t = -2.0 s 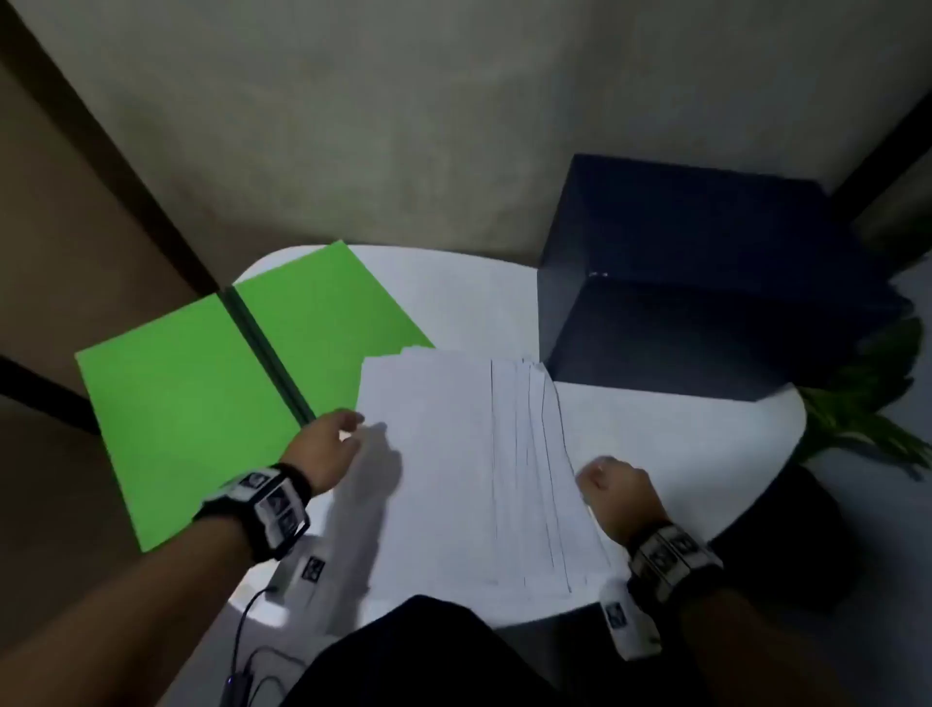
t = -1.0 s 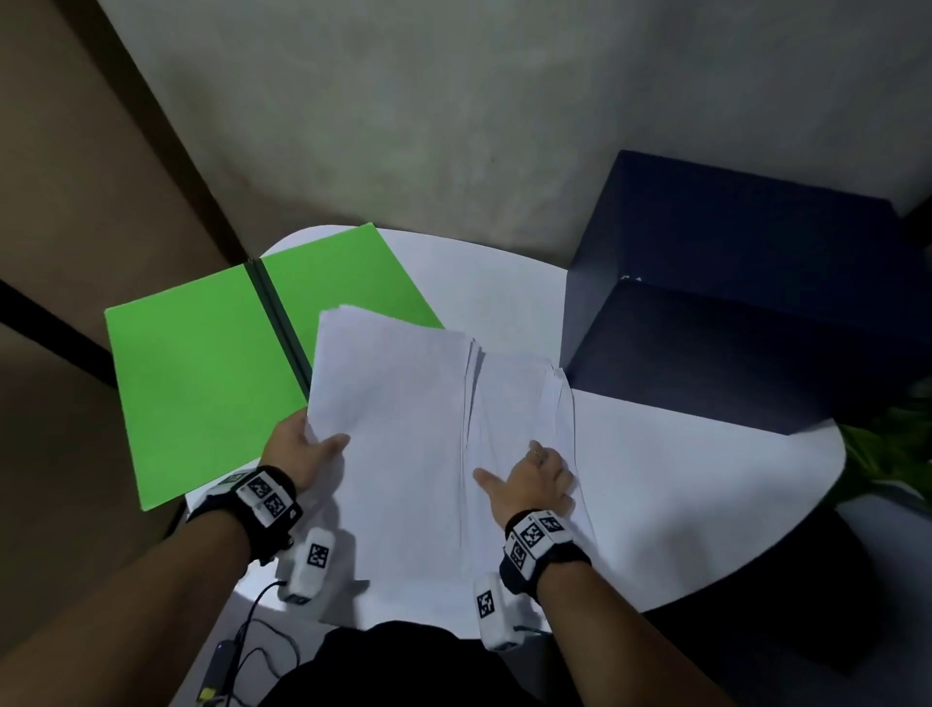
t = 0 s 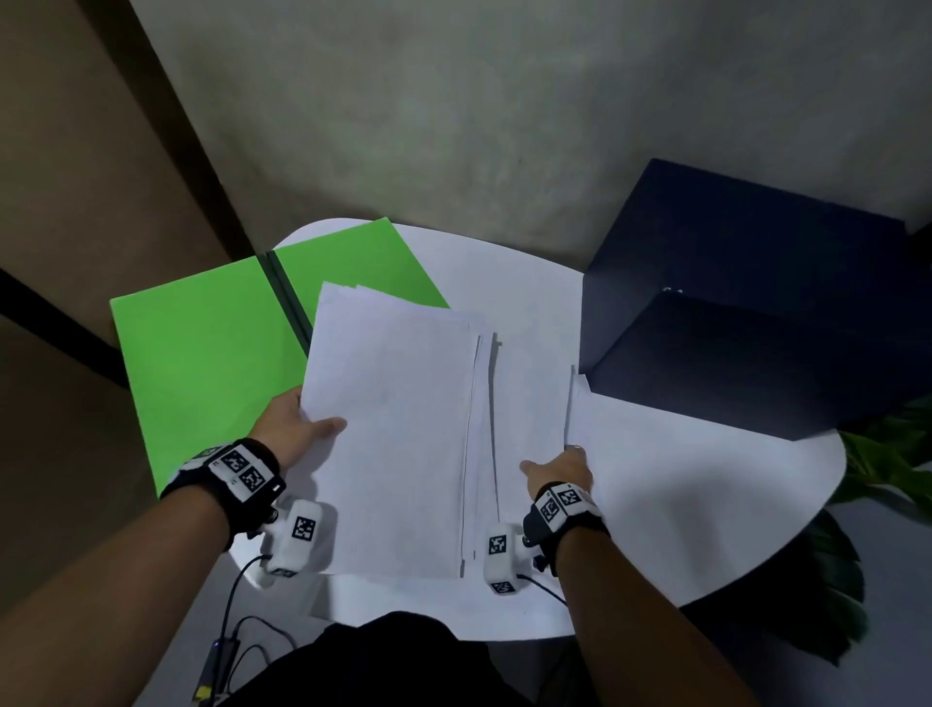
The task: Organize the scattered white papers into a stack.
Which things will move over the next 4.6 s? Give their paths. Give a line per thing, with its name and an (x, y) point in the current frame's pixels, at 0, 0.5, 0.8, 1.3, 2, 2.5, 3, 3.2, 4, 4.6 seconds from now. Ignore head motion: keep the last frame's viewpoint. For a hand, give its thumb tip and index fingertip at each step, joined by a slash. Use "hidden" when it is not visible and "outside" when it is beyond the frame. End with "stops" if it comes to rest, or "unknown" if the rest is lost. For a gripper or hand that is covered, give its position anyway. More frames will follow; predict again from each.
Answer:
stack of white papers: (390, 434) (410, 468) (436, 434) (415, 452) (404, 451) (433, 459) (402, 436) (391, 428) (392, 435) (437, 460)
left hand: (346, 423)/(338, 403) (358, 438)/(352, 419) (335, 389)/(360, 425) (365, 436)/(347, 418) (348, 454)/(343, 418) (371, 390)/(364, 421) (350, 429)/(343, 403) (344, 413)/(332, 390) (343, 431)/(328, 413) (387, 405)/(363, 413)
right hand: (526, 465)/(569, 453) (648, 307)/(667, 296) (499, 402)/(524, 383) (517, 452)/(572, 443) (651, 300)/(673, 304) (494, 418)/(530, 398) (519, 470)/(580, 446) (511, 466)/(585, 440) (596, 397)/(624, 392) (485, 435)/(522, 422)

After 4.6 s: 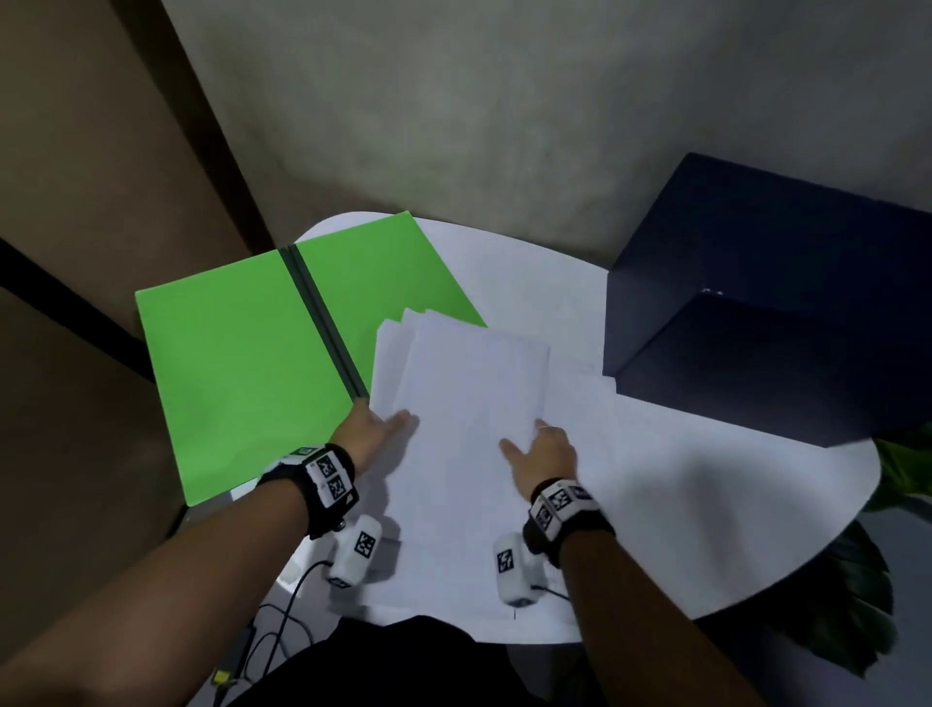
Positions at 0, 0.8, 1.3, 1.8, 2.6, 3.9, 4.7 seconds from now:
stack of white papers: (459, 459) (477, 355) (430, 310) (408, 338) (413, 410) (436, 456) (417, 464)
left hand: (410, 403)/(384, 411) (415, 378)/(403, 337) (382, 340)/(375, 326) (373, 365)/(322, 384) (364, 418)/(319, 451) (378, 444)/(351, 425) (379, 447)/(369, 423)
right hand: (508, 435)/(545, 422) (532, 358)/(563, 327) (548, 471)/(612, 459) (533, 478)/(589, 450) (583, 433)/(605, 419) (549, 459)/(588, 453) (607, 356)/(624, 342)

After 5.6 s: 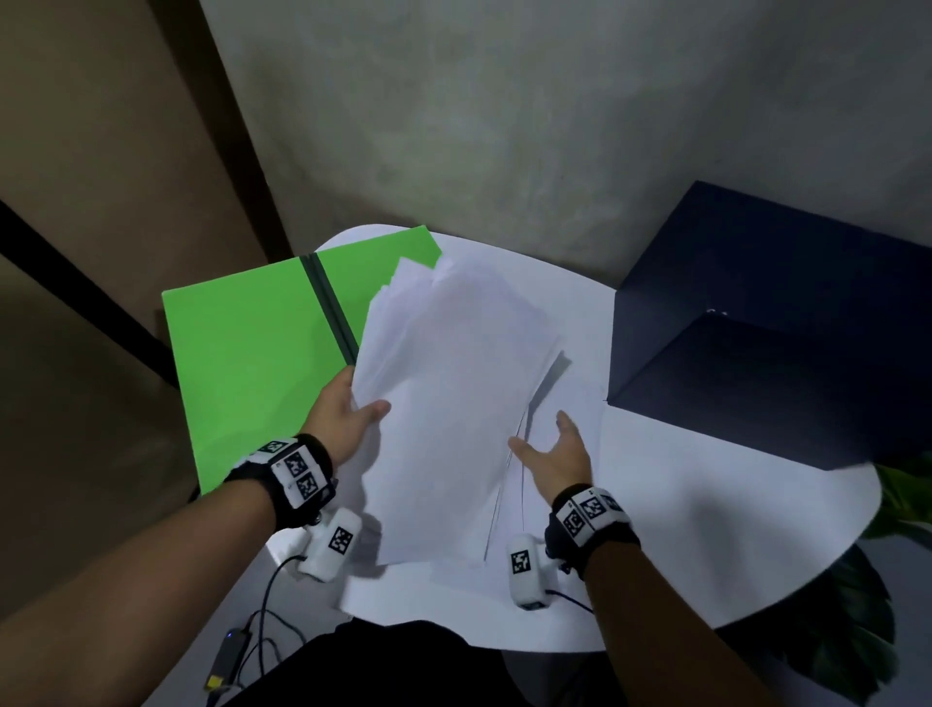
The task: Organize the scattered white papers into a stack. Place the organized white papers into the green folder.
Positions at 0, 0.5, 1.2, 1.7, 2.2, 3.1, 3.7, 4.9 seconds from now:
stack of white papers: (444, 411) (479, 337) (426, 314) (373, 349) (375, 353) (459, 495) (479, 454) (523, 375)
left hand: (388, 401)/(376, 372) (400, 356)/(376, 306) (383, 341)/(374, 310) (334, 363)/(324, 340) (325, 369)/(327, 340) (414, 420)/(411, 437) (428, 422)/(394, 409) (469, 350)/(428, 299)
right hand: (513, 436)/(562, 412) (544, 355)/(575, 325) (511, 487)/(597, 466) (524, 483)/(585, 474) (540, 497)/(549, 470) (589, 369)/(620, 340) (529, 457)/(555, 434) (577, 382)/(617, 337)

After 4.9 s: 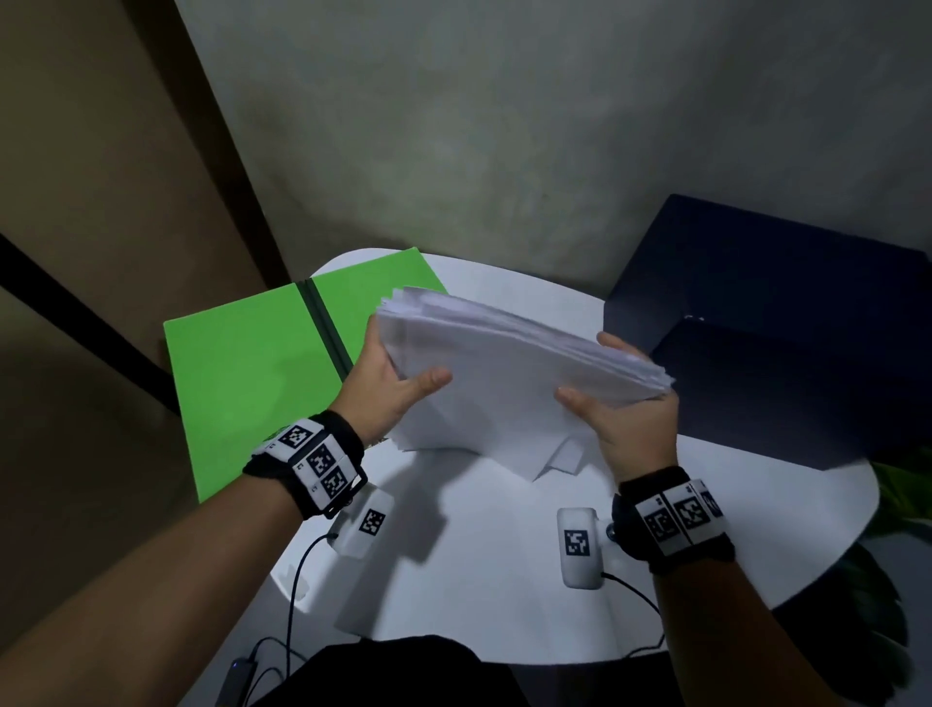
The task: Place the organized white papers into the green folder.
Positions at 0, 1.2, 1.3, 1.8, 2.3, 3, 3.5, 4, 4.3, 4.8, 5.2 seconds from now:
stack of white papers: (507, 386) (511, 360) (511, 388) (516, 388) (514, 384) (517, 383) (517, 380) (514, 382) (513, 382) (518, 380) (518, 395)
left hand: (452, 364)/(415, 317) (433, 330)/(428, 304) (449, 355)/(427, 321) (446, 328)/(423, 305) (443, 275)/(419, 254) (431, 259)/(428, 249) (473, 318)/(451, 295) (464, 333)/(457, 308) (471, 349)/(447, 308) (457, 332)/(450, 307) (468, 354)/(436, 311)
right hand: (558, 391)/(595, 346) (579, 374)/(604, 355) (556, 396)/(598, 376) (570, 385)/(605, 363) (619, 345)/(618, 340) (621, 342)/(621, 335) (578, 369)/(595, 366) (582, 353)/(605, 336) (629, 330)/(632, 317) (588, 356)/(625, 331) (591, 370)/(634, 335)

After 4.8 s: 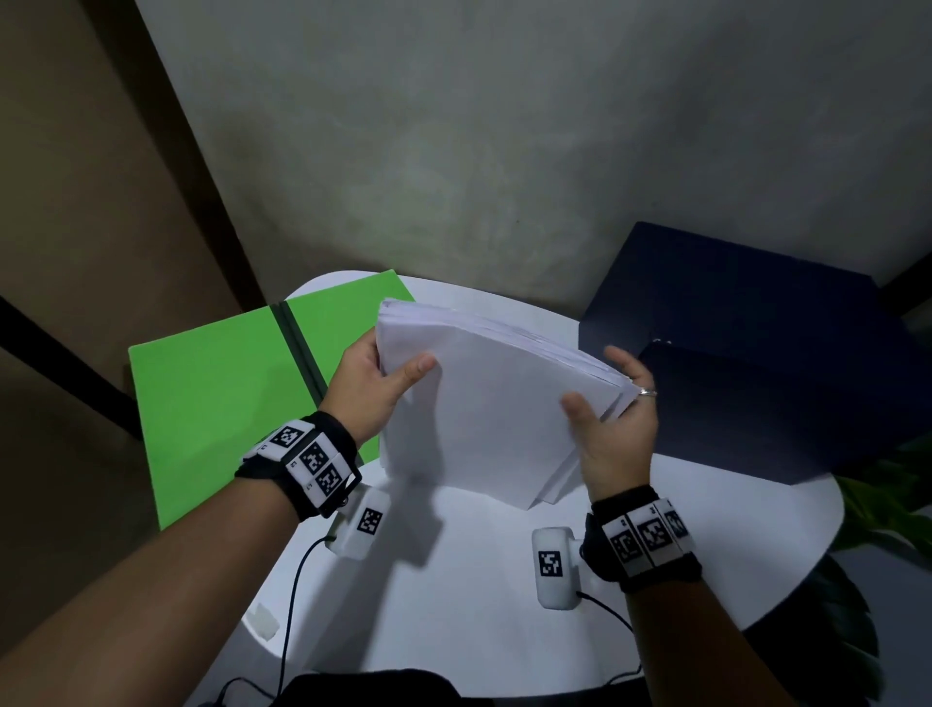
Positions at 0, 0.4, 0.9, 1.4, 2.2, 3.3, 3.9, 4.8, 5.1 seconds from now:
stack of white papers: (492, 405) (492, 422) (487, 406) (489, 403) (506, 396) (493, 305) (504, 405) (513, 404) (514, 405)
left hand: (431, 358)/(424, 333) (441, 383)/(410, 337) (437, 364)/(414, 329) (432, 357)/(427, 337) (453, 367)/(437, 339) (356, 323)/(358, 302) (447, 373)/(430, 331) (439, 316)/(443, 315) (436, 294)/(454, 305)
right hand: (561, 382)/(595, 356) (564, 395)/(604, 360) (608, 362)/(606, 346) (574, 368)/(617, 339) (554, 414)/(578, 400) (564, 359)/(546, 362) (551, 403)/(571, 371) (612, 371)/(615, 368) (634, 373)/(622, 365)

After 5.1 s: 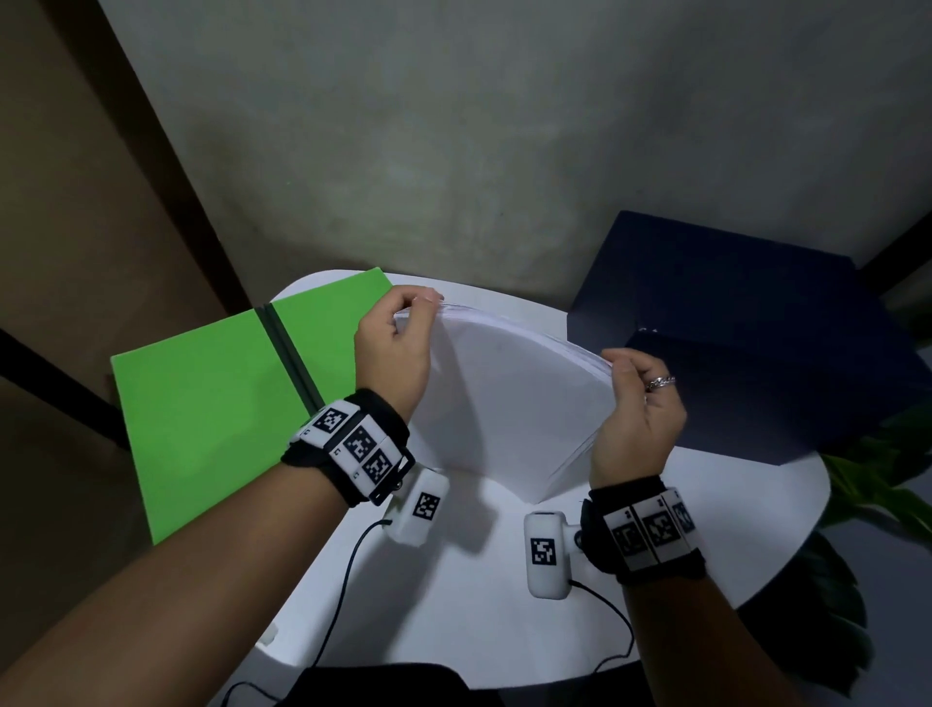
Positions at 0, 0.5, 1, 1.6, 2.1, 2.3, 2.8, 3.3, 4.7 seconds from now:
stack of white papers: (502, 401) (509, 396) (499, 409) (501, 414) (499, 417) (497, 410) (494, 377) (490, 447) (487, 451)
left hand: (420, 292)/(438, 302) (421, 290)/(428, 274) (446, 357)/(429, 323) (468, 376)/(437, 325) (470, 391)/(438, 349) (459, 363)/(387, 285) (401, 337)/(399, 328) (402, 413)/(388, 390) (418, 402)/(426, 378)
right hand: (619, 363)/(607, 356) (622, 357)/(617, 350) (562, 400)/(596, 365) (558, 392)/(590, 371) (542, 415)/(580, 387) (540, 399)/(562, 387) (592, 398)/(690, 380) (577, 455)/(603, 444) (587, 447)/(585, 413)

